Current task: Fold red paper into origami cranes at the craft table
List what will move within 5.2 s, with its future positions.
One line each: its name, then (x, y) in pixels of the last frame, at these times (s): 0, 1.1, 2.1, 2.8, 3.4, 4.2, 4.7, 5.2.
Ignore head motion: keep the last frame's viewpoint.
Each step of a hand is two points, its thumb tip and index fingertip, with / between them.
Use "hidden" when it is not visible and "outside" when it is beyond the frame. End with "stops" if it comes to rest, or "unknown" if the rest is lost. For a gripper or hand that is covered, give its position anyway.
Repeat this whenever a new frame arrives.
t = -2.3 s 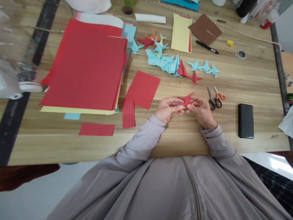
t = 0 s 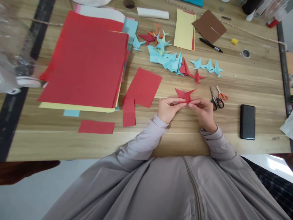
left hand: (189, 104)/(185, 101) (188, 106)/(186, 103) (187, 104)/(185, 101) (189, 103)/(185, 101) (189, 103)/(185, 102) (186, 104)/(185, 101) (191, 106)/(180, 105) (189, 106)/(180, 103)

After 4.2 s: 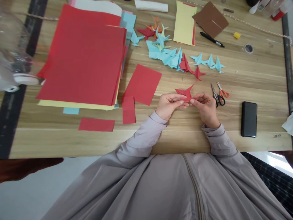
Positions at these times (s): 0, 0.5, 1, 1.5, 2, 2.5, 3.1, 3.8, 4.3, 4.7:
red origami crane: (186, 94) (185, 95) (185, 95) (184, 94) (184, 96) (187, 97) (186, 97) (185, 100) stops
left hand: (187, 101)/(185, 98) (192, 103)/(180, 103) (190, 103)/(180, 101) (189, 101)/(180, 100) (190, 103)/(179, 102) (183, 96)/(181, 93) (189, 105)/(188, 98) (190, 106)/(189, 102) (188, 105)/(188, 103) (187, 105)/(187, 103)
right hand: (190, 100)/(194, 98) (188, 102)/(192, 99) (190, 101)/(191, 97) (189, 100)/(191, 95) (189, 102)/(189, 97) (193, 98)/(194, 94) (197, 95)/(197, 92) (189, 101)/(189, 100) stops

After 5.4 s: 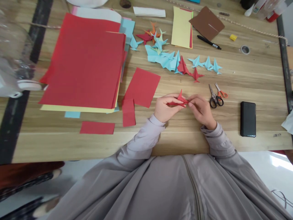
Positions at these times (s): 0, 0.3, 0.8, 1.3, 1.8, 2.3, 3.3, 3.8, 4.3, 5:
red origami crane: (182, 101) (182, 100) (183, 101) (180, 101) (180, 101) (180, 100) (178, 107) (183, 101) (188, 114) (184, 104)
left hand: (187, 106)/(185, 104) (187, 106)/(185, 104) (187, 107)/(183, 99) (187, 104)/(180, 95) (185, 103)/(179, 96) (184, 102)/(178, 95) (186, 100)/(181, 101) (188, 106)/(183, 100) (190, 113)/(184, 113) (186, 106)/(182, 108)
right hand: (189, 104)/(188, 107) (190, 102)/(189, 102) (186, 106)/(188, 104) (184, 107)/(185, 105) (185, 107)/(187, 107) (185, 105)/(184, 106) (183, 109)/(184, 109) (186, 105)/(188, 106) (184, 105)/(187, 115) (180, 111)/(184, 111)

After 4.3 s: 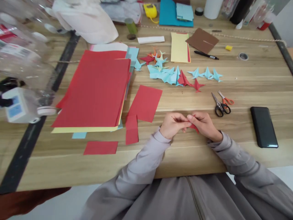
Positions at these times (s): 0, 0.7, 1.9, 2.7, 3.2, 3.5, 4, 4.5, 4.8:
red origami crane: (193, 126) (187, 116) (184, 114) (181, 113) (182, 116) (184, 116) (187, 111) (184, 116) (185, 117)
left hand: (194, 124)/(189, 125) (190, 118)/(186, 120) (185, 116)/(181, 116) (187, 115)/(183, 115) (187, 117)/(183, 120) (187, 118)/(184, 125) (181, 110)/(179, 111) (186, 121)/(186, 116) (186, 120)/(186, 118)
right hand: (188, 117)/(192, 127) (184, 123)/(188, 123) (187, 120)/(186, 120) (186, 121)/(187, 124) (189, 118)/(189, 125) (187, 120)/(188, 124) (192, 113)/(194, 117) (186, 122)/(187, 113) (185, 122)/(187, 119)

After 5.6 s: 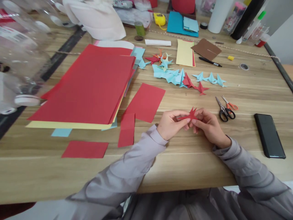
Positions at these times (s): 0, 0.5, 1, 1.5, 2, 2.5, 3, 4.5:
right hand: (191, 120)/(194, 118) (192, 119)/(195, 117) (192, 118)/(193, 116) (192, 119)/(194, 117) (192, 118)/(194, 114) (193, 119)/(196, 120) (193, 121)/(193, 124) (190, 120)/(192, 122)

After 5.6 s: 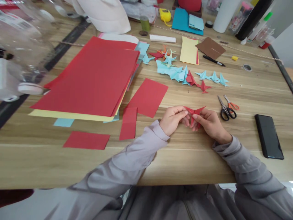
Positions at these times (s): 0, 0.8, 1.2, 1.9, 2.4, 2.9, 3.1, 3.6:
left hand: (192, 112)/(189, 117) (192, 112)/(190, 104) (191, 114)/(190, 113) (189, 107)/(187, 105) (197, 111)/(190, 117) (193, 106)/(189, 114) (195, 107)/(188, 115) (196, 109)/(190, 115)

